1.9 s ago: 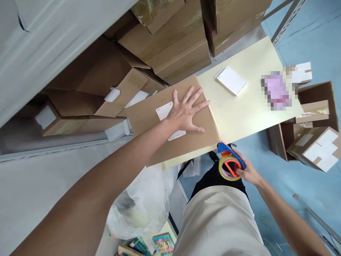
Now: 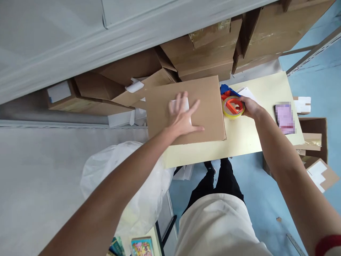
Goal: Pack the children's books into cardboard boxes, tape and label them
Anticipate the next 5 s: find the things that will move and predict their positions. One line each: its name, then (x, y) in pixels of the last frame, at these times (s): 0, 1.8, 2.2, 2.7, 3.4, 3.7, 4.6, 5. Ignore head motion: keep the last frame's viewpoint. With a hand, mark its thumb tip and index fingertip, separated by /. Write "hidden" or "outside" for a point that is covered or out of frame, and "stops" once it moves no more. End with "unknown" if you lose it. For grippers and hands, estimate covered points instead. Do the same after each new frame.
flat brown cardboard box with white label: (185, 111) (191, 125) (192, 123) (194, 121) (184, 133) stops
orange and blue tape dispenser with yellow tape: (232, 103) (224, 102) (236, 147) (219, 171) (249, 144) (226, 100) outside outside
left hand: (202, 128)/(196, 96) (212, 141)/(204, 112) unknown
right hand: (236, 102)/(232, 99) (229, 104)/(227, 99) (244, 153)/(236, 136) (224, 182)/(220, 168) (236, 176)/(220, 171) (236, 154)/(233, 124) (203, 58)/(220, 1) (215, 162)/(220, 138)

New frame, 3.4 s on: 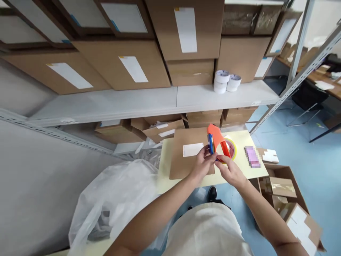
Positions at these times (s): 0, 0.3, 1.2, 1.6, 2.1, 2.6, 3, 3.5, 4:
flat brown cardboard box with white label: (191, 152) (191, 152) (191, 152) (191, 153) (201, 159) (197, 159) (194, 158) (192, 151) (187, 151)
orange and blue tape dispenser with yellow tape: (220, 144) (212, 129) (201, 95) stops
left hand: (219, 154)/(215, 147) (212, 133)/(206, 130) (186, 117)/(182, 112) (172, 171)/(176, 166) (183, 177)/(179, 184) (172, 158)/(174, 159) (165, 156)/(167, 155) (167, 145)/(163, 142) (228, 142)/(229, 138)
right hand: (218, 165)/(210, 160) (216, 148)/(214, 135) (206, 120)/(212, 108) (207, 178)/(211, 163) (224, 158)/(231, 153) (212, 180)/(216, 166) unknown

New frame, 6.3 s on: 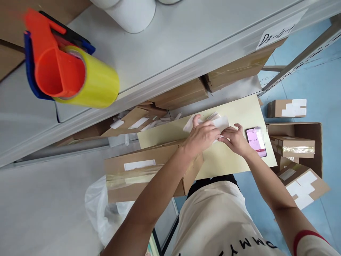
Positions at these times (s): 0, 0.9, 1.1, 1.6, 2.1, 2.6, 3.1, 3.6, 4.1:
white adhesive label: (217, 128) (227, 144) (204, 165) outside outside outside (76, 246) (59, 246) (97, 240)
left hand: (220, 134)/(219, 140) (213, 159)/(209, 140) (187, 187)/(182, 173) outside outside outside unknown
right hand: (217, 137)/(219, 141) (239, 140)/(246, 123) (204, 185)/(218, 171) outside outside outside outside outside outside/(103, 241)

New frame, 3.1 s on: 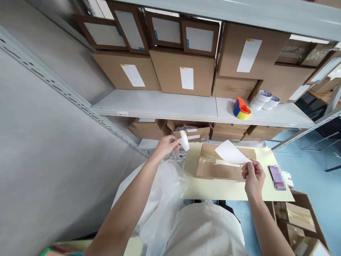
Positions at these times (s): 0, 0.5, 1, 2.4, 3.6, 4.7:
white adhesive label: (231, 153) (227, 148) (233, 157) (229, 157) (228, 161) hidden
right hand: (249, 160)/(248, 165) (247, 157)/(244, 161) (251, 159)/(246, 153) (236, 160)/(234, 157) (246, 162)/(256, 158) unknown

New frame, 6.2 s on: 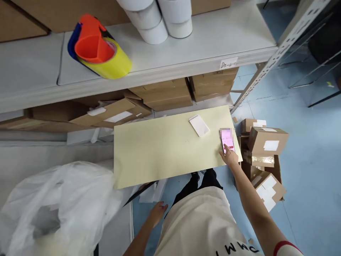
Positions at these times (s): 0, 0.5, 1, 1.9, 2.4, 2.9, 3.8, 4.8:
blue children's book with house illustration: hidden hidden outside outside outside outside outside (40, 250)
left hand: (166, 204)/(166, 204) (139, 228)/(136, 214) unknown
right hand: (221, 152)/(225, 145) (162, 171)/(164, 159) outside outside outside outside outside outside/(69, 241)

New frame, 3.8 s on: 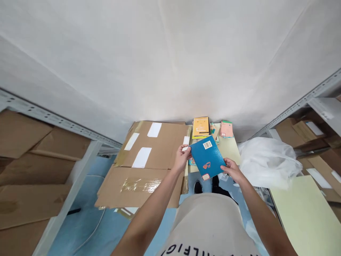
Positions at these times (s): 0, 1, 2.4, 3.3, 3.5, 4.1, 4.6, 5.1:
blue children's book with house illustration: (207, 158) (311, 196) outside outside outside outside outside outside
left hand: (191, 146)/(188, 146) (303, 196)/(296, 194) outside outside outside/(340, 223) outside outside outside
right hand: (220, 165)/(220, 163) (329, 223)/(315, 211) outside outside outside outside outside outside

